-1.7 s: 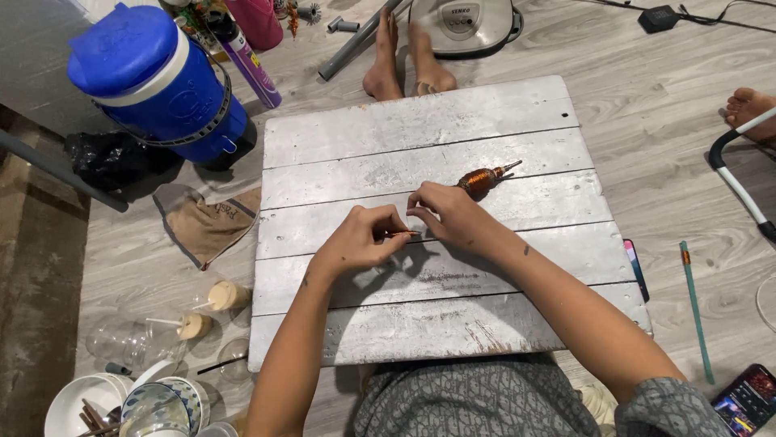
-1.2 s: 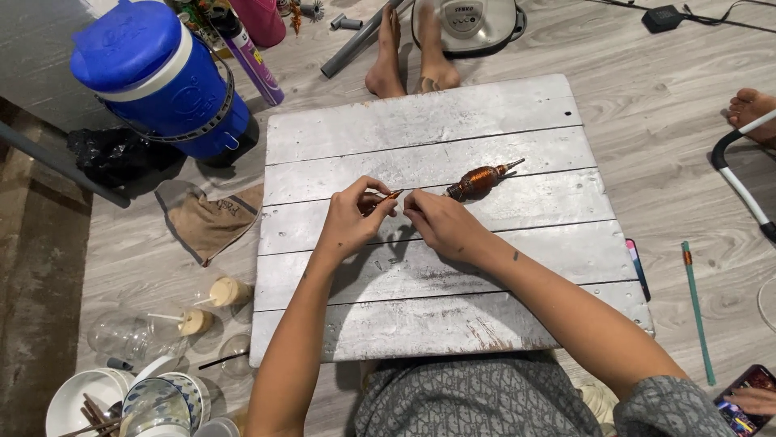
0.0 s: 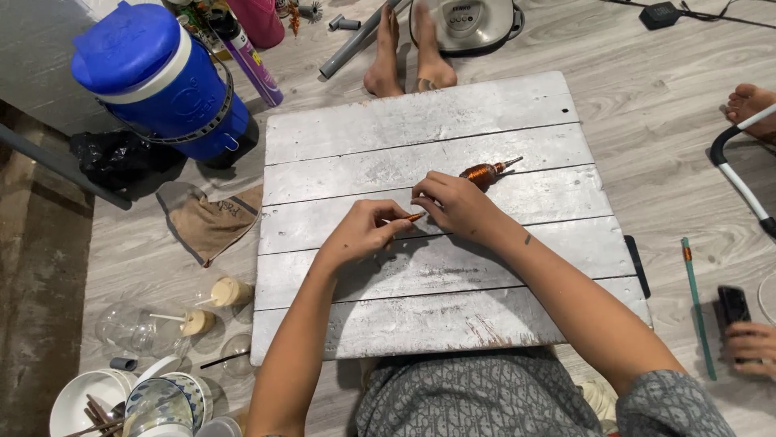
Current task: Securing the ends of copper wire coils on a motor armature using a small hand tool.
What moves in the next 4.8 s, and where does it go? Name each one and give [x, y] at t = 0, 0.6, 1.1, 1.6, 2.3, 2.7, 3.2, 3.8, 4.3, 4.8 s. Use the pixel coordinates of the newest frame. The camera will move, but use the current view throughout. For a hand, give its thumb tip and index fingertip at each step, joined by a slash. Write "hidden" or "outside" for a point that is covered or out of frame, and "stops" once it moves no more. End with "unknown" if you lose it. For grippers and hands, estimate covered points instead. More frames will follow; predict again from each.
copper-wound motor armature: [480, 176] [480, 176] [474, 174] [474, 153] [481, 174] [520, 150] [487, 181] [490, 163] [494, 178] [494, 178]
thin metal tool wrapped with copper wire: [400, 221] [394, 200] [390, 189] [394, 199] [391, 109] [326, 149] [339, 111] [355, 150] [410, 178] [415, 204]
left hand: [408, 225]/[411, 223] [409, 196]/[411, 206] [398, 188]/[395, 200] [407, 193]/[402, 214] [431, 97]/[418, 108] [327, 120]/[335, 143] [363, 102]/[355, 115] [375, 144]/[366, 150] [420, 182]/[416, 182] [416, 214]/[415, 203]
right hand: [419, 199]/[418, 196] [432, 201]/[430, 196] [467, 193]/[468, 165] [455, 168]/[472, 144] [465, 185]/[473, 170] [527, 142]/[492, 156] [475, 194]/[486, 182] [487, 180]/[506, 163] [432, 184]/[429, 187] [432, 194]/[432, 193]

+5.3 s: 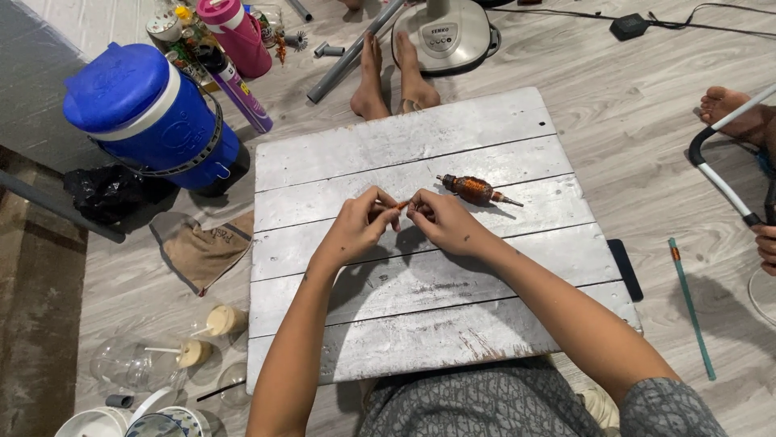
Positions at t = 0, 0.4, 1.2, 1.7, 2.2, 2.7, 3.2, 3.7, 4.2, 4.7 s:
copper-wound motor armature: [474, 189] [474, 189] [474, 189] [474, 189] [474, 189] [474, 189] [467, 198] [466, 209] [469, 213] [463, 218]
thin metal tool wrapped with copper wire: [390, 210] [403, 217] [399, 245] [386, 215] [402, 244] [390, 219] [389, 229] [393, 245] [390, 250] [375, 237]
left hand: [396, 213]/[396, 208] [406, 228]/[408, 222] [403, 253]/[399, 255] [387, 222]/[387, 225] [406, 248]/[400, 250] [403, 227]/[404, 218] [404, 228]/[395, 226] [405, 242]/[397, 242] [404, 248]/[397, 246] [390, 231]/[383, 233]
right hand: [415, 216]/[413, 217] [419, 225]/[418, 221] [415, 235]/[413, 231] [415, 233]/[418, 228] [418, 231]/[419, 228] [420, 232]/[418, 227] [483, 166]/[483, 173] [468, 186]/[476, 179] [454, 232]/[452, 194] [467, 237]/[456, 208]

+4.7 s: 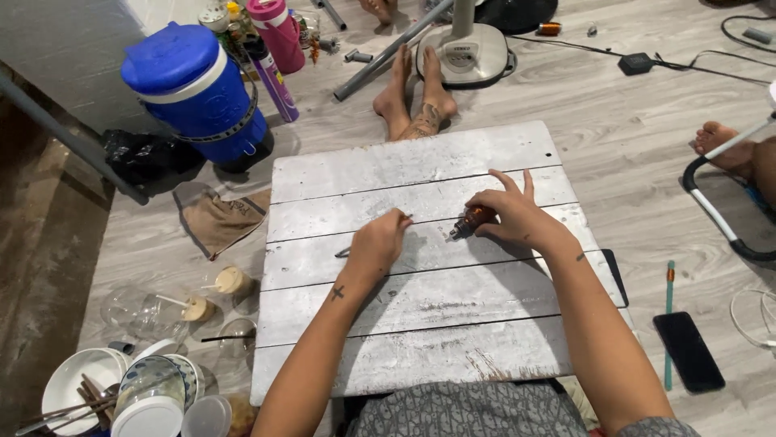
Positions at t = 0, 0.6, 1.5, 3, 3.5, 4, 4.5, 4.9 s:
copper-wound motor armature: [477, 217] [482, 197] [470, 221] [485, 243] [465, 234] [484, 210] [497, 217] [497, 217]
thin metal tool wrapped with copper wire: [393, 225] [385, 221] [454, 186] [260, 158] [309, 98] [368, 205] [402, 239] [416, 252]
left hand: [408, 221]/[401, 222] [399, 214]/[397, 219] [484, 176]/[471, 185] [265, 147]/[275, 167] [330, 82]/[318, 102] [391, 201]/[378, 202] [417, 241]/[407, 238] [418, 259]/[419, 251]
right hand: [478, 236]/[471, 208] [461, 204]/[477, 191] [458, 236]/[464, 228] [479, 262]/[469, 250] [466, 247]/[466, 224] [478, 225]/[478, 189] [417, 245]/[415, 239] [432, 241]/[428, 240]

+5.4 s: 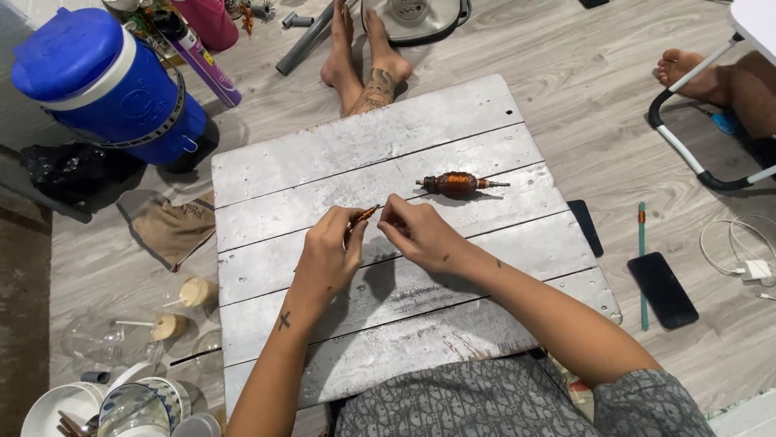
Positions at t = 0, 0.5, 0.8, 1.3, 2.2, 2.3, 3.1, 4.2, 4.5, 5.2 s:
copper-wound motor armature: [456, 183] [456, 183] [456, 183] [456, 183] [456, 183] [456, 183] [456, 183] [452, 183] [440, 188] [434, 180]
thin metal tool wrapped with copper wire: [359, 218] [367, 238] [363, 237] [360, 242] [359, 235] [352, 228] [367, 222] [382, 247] [313, 210] [268, 201]
left hand: [364, 220]/[365, 215] [378, 243]/[372, 235] [370, 242]/[369, 236] [373, 244]/[368, 249] [363, 245]/[366, 243] [362, 245]/[365, 242] [365, 221]/[372, 229] [394, 245]/[393, 244] [318, 204]/[325, 214] [270, 192]/[284, 206]
right hand: [383, 226]/[383, 225] [389, 224]/[388, 228] [384, 242]/[382, 242] [379, 233]/[378, 231] [376, 234]/[376, 234] [376, 234]/[376, 233] [381, 227]/[383, 226] [445, 200]/[449, 176] [439, 207]/[434, 178] [426, 193]/[433, 170]

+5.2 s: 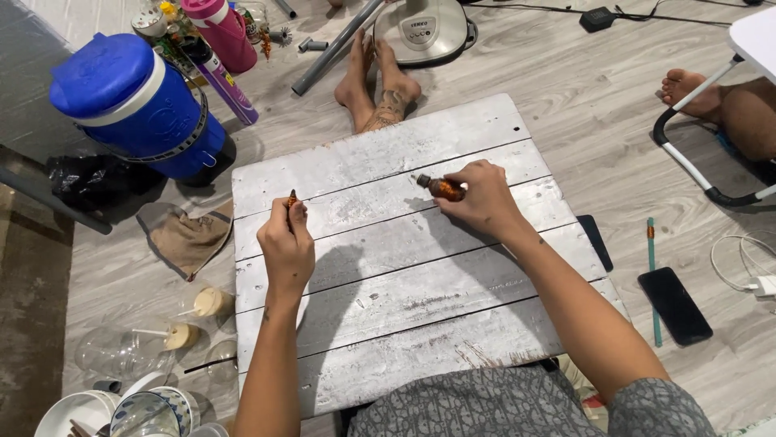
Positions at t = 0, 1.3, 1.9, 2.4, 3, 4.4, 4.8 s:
copper-wound motor armature: [447, 189] [477, 193] [459, 187] [468, 180] [465, 186] stops
thin metal tool wrapped with copper wire: [292, 206] [318, 167] [319, 92] [276, 182] [378, 231] [392, 267] [367, 230]
left hand: [294, 197]/[306, 211] [323, 155]/[329, 170] [334, 87]/[330, 104] [279, 173]/[284, 185] [386, 234]/[380, 228] [395, 270]/[394, 277] [370, 239]/[373, 232]
right hand: [439, 202]/[446, 180] [469, 210]/[465, 194] [448, 201]/[459, 186] [463, 195]/[469, 172] [394, 241]/[391, 233] [399, 245]/[402, 242] [397, 245]/[397, 246]

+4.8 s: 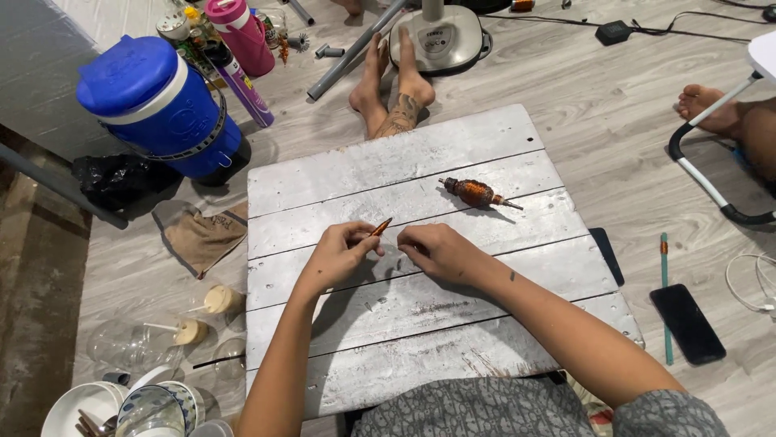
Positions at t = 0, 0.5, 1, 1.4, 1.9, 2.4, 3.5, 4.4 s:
copper-wound motor armature: [474, 193] [474, 193] [474, 193] [474, 193] [474, 193] [474, 193] [462, 208] [430, 239]
thin metal tool wrapped with copper wire: [375, 233] [395, 253] [386, 231] [397, 243] [391, 228] [407, 254] [396, 231] [356, 193]
left hand: [377, 242]/[381, 235] [391, 262]/[393, 253] [381, 237]/[387, 231] [389, 246]/[399, 249] [392, 232]/[398, 238] [415, 253]/[412, 263] [406, 230]/[400, 238] [366, 187]/[362, 202]
right hand: [404, 249]/[404, 250] [409, 238]/[406, 236] [406, 239]/[406, 236] [410, 229]/[410, 229] [407, 241]/[407, 237] [418, 230]/[414, 228] [460, 224]/[453, 195] [427, 254]/[412, 225]

